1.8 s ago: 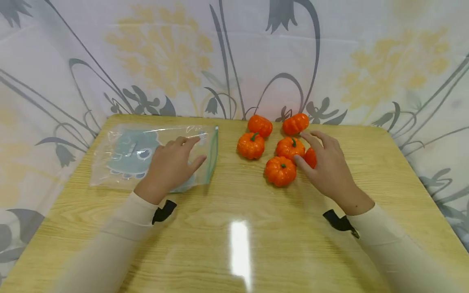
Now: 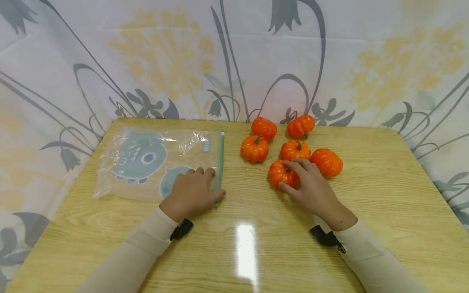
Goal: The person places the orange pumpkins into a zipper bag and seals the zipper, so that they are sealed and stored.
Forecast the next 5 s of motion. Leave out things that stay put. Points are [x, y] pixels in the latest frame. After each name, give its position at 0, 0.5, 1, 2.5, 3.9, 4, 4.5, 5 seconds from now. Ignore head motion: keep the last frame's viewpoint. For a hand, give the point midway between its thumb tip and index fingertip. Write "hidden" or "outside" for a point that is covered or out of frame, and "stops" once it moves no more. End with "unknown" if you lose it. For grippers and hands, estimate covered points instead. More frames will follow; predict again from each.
clear zipper bag with blue cartoon print: [161, 164] [164, 166] [169, 168] [175, 167] [173, 170] [173, 170] [175, 172] [176, 174]
small orange pumpkin: [283, 176] [283, 176] [282, 176] [282, 175] [258, 178] [253, 177] [245, 178] [245, 180]
left hand: [222, 182] [223, 185] [228, 191] [229, 193] [228, 188] [228, 189] [231, 189] [232, 187]
right hand: [283, 174] [283, 174] [282, 174] [281, 175] [258, 179] [254, 178] [245, 180] [245, 182]

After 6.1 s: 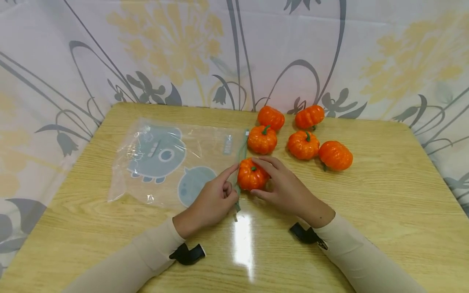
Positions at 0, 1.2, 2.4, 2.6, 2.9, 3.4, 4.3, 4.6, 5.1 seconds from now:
small orange pumpkin: [253, 175] [249, 179] [246, 175] [245, 174] [244, 174] [240, 173] [237, 173] [236, 171] [238, 167]
right hand: [253, 175] [251, 179] [251, 176] [252, 175] [253, 175] [254, 174] [250, 172] [244, 171] [246, 167]

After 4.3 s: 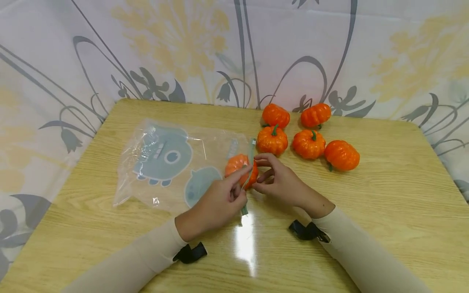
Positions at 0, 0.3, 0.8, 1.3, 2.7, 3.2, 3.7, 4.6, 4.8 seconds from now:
small orange pumpkin: [241, 172] [240, 170] [243, 166] [245, 163] [232, 160] stops
right hand: [255, 171] [249, 170] [251, 166] [253, 162] [253, 164] [256, 161] [269, 149] [273, 144] [272, 146]

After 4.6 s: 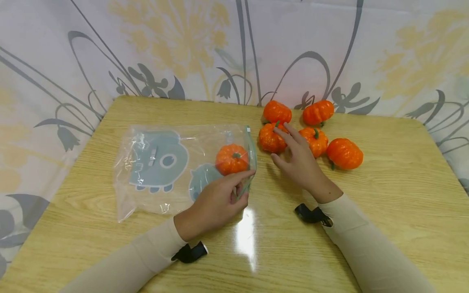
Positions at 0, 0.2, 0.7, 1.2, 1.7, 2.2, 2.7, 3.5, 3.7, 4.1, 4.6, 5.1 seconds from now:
small orange pumpkin: [273, 138] [272, 138] [273, 139] [272, 144] [273, 149] [272, 151] [269, 153] [265, 158] [264, 158] [262, 158] [258, 158] [254, 161]
right hand: [275, 143] [274, 144] [274, 147] [273, 152] [273, 155] [274, 150] [269, 150] [264, 158] [263, 159] [261, 158] [261, 157] [257, 160]

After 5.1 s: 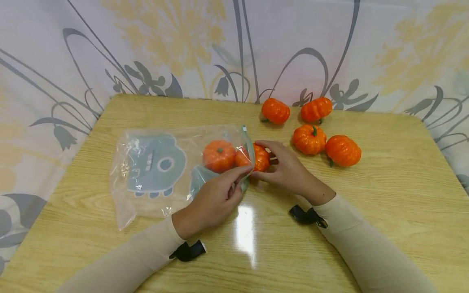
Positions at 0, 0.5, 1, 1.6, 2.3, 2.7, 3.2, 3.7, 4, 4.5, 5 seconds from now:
small orange pumpkin: [252, 159] [250, 158] [248, 159] [244, 159] [240, 162] [236, 163] [232, 163] stops
right hand: [255, 158] [255, 158] [256, 158] [255, 156] [256, 161] [255, 163] [255, 163] [263, 156] [266, 152] [272, 145] [281, 137]

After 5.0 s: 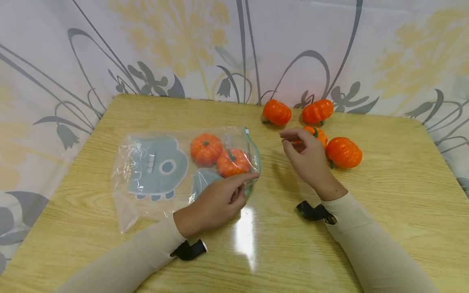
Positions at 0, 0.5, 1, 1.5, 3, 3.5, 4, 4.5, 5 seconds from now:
small orange pumpkin: [313, 139] [313, 139] [313, 139] [311, 142] [302, 146] [296, 149] [291, 151] [282, 156] [278, 160]
right hand: [283, 138] [293, 137] [314, 133] [311, 132] [304, 142] [296, 148] [290, 150] [284, 156] [280, 159]

